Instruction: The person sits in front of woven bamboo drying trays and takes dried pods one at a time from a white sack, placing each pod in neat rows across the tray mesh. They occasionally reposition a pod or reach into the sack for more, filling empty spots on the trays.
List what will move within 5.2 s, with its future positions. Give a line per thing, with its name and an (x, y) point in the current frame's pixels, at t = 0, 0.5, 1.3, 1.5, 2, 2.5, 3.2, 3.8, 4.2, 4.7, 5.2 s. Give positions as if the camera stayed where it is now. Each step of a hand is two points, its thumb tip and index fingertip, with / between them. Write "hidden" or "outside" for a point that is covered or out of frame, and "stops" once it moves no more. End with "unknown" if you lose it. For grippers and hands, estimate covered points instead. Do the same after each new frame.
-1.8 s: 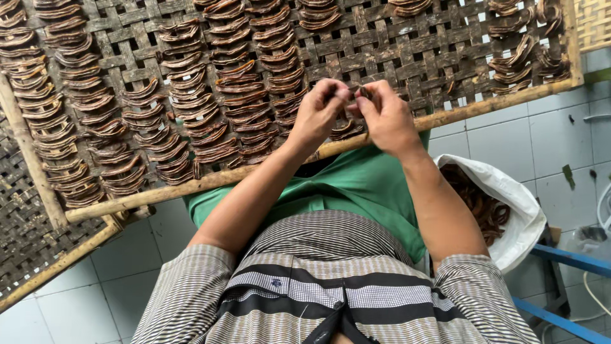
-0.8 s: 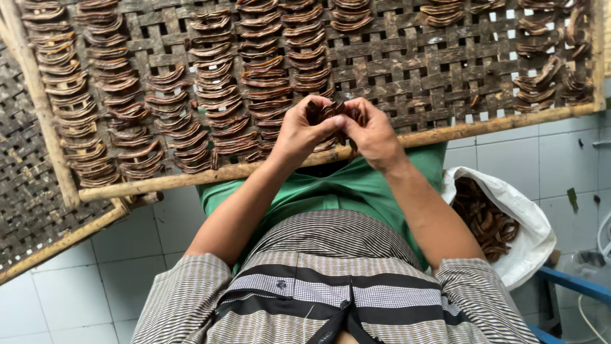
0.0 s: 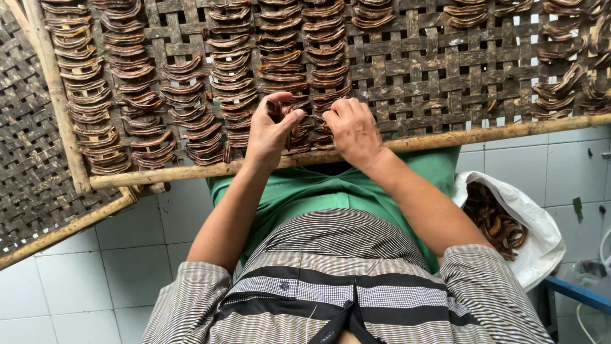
handful of dried brown pods: (280, 111) (271, 118) (267, 122) (266, 123) (263, 126) (267, 122) (254, 137) (267, 124) (369, 100) hidden hidden
left hand: (302, 112)/(291, 96) (295, 117)/(291, 112) (324, 142)/(325, 136) (326, 146)/(328, 135) (272, 118)/(275, 101) (269, 96)/(279, 95) (251, 111)/(262, 112) (259, 103)/(273, 97) (337, 82)/(374, 81) (436, 154)/(436, 123) (377, 108)/(376, 91)
right hand: (332, 120)/(326, 113) (332, 106)/(337, 98) (377, 70)/(378, 65) (339, 107)/(332, 101) (337, 85)/(339, 80) (335, 103)/(325, 97) (335, 87)/(338, 82) (327, 90)/(315, 65) (357, 109)/(368, 78) (478, 240)/(503, 213) (505, 103)/(514, 102)

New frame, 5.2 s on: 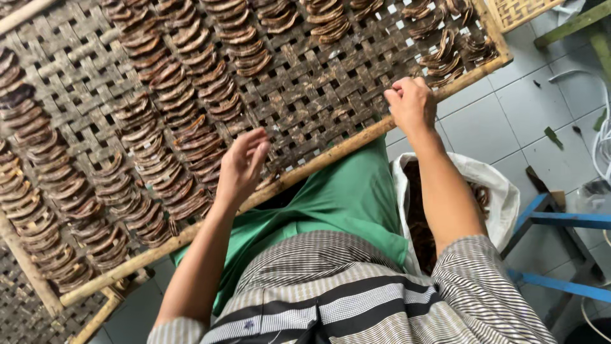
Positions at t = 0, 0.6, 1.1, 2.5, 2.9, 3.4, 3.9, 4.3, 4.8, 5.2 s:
woven bamboo drying tray with rows of pods: (215, 110) (215, 110) (215, 110) (206, 87) (231, 59) (214, 68) (200, 76) (190, 82) (164, 79) (164, 79)
small stack of dried brown pods: hidden hidden hidden hidden hidden hidden hidden hidden (201, 64) (206, 45)
left hand: (264, 145)/(262, 130) (253, 155)/(253, 144) (238, 156)/(238, 145) (93, 254)/(95, 241) outside unknown
right hand: (388, 91)/(396, 86) (444, 35)/(463, 23) (431, 23)/(427, 8) outside (306, 191)/(294, 186) (263, 181)/(263, 187) (264, 177)/(265, 185) (273, 209)/(262, 201) (251, 98)/(249, 90) (210, 57)/(203, 51)

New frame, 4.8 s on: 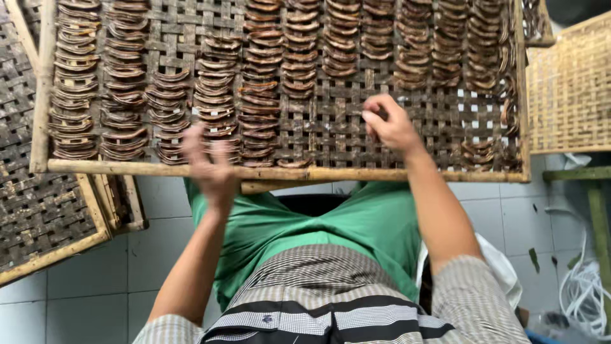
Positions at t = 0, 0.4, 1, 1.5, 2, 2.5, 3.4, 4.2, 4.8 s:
small stack of dried brown pods: (340, 70) (342, 57) (340, 46) (342, 42) (372, 109) (459, 212) (452, 239) hidden hidden
left hand: (216, 144)/(199, 129) (317, 159)/(311, 154) (265, 116)/(270, 117) (296, 68)/(301, 61) (292, 70)/(294, 66) (303, 82)/(288, 69) (381, 172)/(382, 158) (429, 275)/(430, 253) (461, 290)/(491, 269)
right hand: (364, 115)/(365, 108) (335, 67)/(333, 59) (338, 49)/(337, 35) (335, 54)/(331, 47) (360, 112)/(368, 108) (444, 204)/(440, 202) (446, 228)/(441, 219) (456, 264)/(472, 264) (460, 267)/(460, 249)

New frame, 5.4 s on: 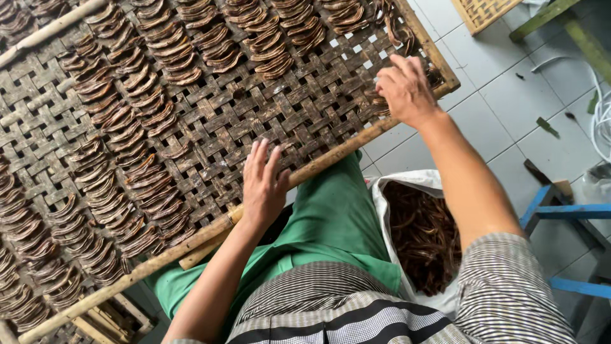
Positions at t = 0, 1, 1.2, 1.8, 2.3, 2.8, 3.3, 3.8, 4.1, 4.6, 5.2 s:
bunch of curved dried pods: hidden (410, 71) (409, 77) (393, 88) (385, 116) (379, 107) (328, 121) (266, 148) (242, 166) (229, 178) (212, 185)
left hand: (289, 172)/(277, 147) (273, 189)/(262, 168) (273, 193)/(264, 171) (274, 196)/(266, 175) (274, 197)/(266, 176) (302, 184)/(298, 161) (308, 130)/(311, 113) (242, 124)/(268, 126) (213, 150)/(237, 143) (207, 169)/(227, 157) (208, 180)/(213, 165)
right hand: (383, 87)/(380, 86) (418, 74)/(426, 60) (407, 85)/(418, 73) (396, 97)/(397, 84) (382, 120)/(386, 110) (377, 105)/(385, 94) (330, 106)/(336, 100) (429, 90)/(424, 83) (434, 58)/(437, 55) (375, 30)/(387, 21) outside

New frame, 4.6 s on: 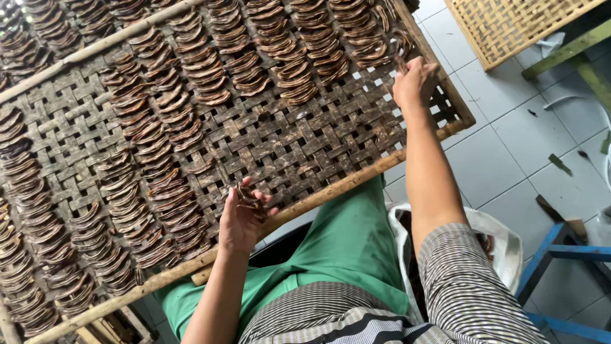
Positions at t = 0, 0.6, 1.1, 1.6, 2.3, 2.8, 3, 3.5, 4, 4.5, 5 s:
bunch of curved dried pods: (250, 201) (234, 207) (279, 141) (293, 145) (300, 128) (302, 130) (300, 133) (412, 242) hidden hidden hidden
left hand: (230, 191)/(250, 179) (230, 201)/(235, 186) (283, 129)/(287, 122) (291, 134)/(294, 125) (299, 122)/(302, 118) (298, 123)/(302, 118) (301, 124)/(302, 121) (422, 243)/(417, 242) (424, 259)/(419, 248) (406, 254)/(421, 224) (410, 265)/(418, 239)
right hand: (400, 68)/(411, 61) (384, 38)/(391, 27) (288, 147)/(293, 113) (467, 125)/(459, 134) (390, 95)/(394, 100) (387, 103)/(389, 104) (391, 127)/(393, 124) (466, 266)/(455, 245) (433, 261)/(458, 243) (414, 288)/(429, 258) (440, 261)/(459, 244)

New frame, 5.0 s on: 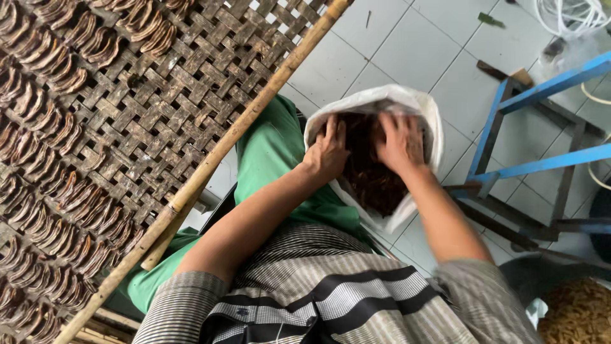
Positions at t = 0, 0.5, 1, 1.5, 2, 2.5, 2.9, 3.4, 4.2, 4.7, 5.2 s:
few dried brown pod slices: hidden hidden hidden hidden (66, 72) (66, 72) (66, 72) (66, 72) (66, 72) (49, 56) (35, 73)
left hand: (350, 154)/(349, 126) (341, 158)/(344, 144) (362, 200)/(371, 187) (319, 151)/(320, 115) (103, 198)/(57, 200) (91, 215)/(55, 219) (92, 213)/(59, 215) (94, 211)/(62, 212) (83, 206)/(50, 207) (72, 73)/(65, 64) (12, 73)/(28, 74)
right hand: (370, 136)/(380, 111) (379, 148)/(372, 129) (385, 187)/(390, 172) (290, 131)/(282, 118) (153, 40)/(137, 34) (131, 21)/(125, 14) (127, 17)/(124, 9) (129, 20)/(126, 14) (89, 35)/(77, 24) (111, 15)/(108, 7) (101, 35)/(95, 24)

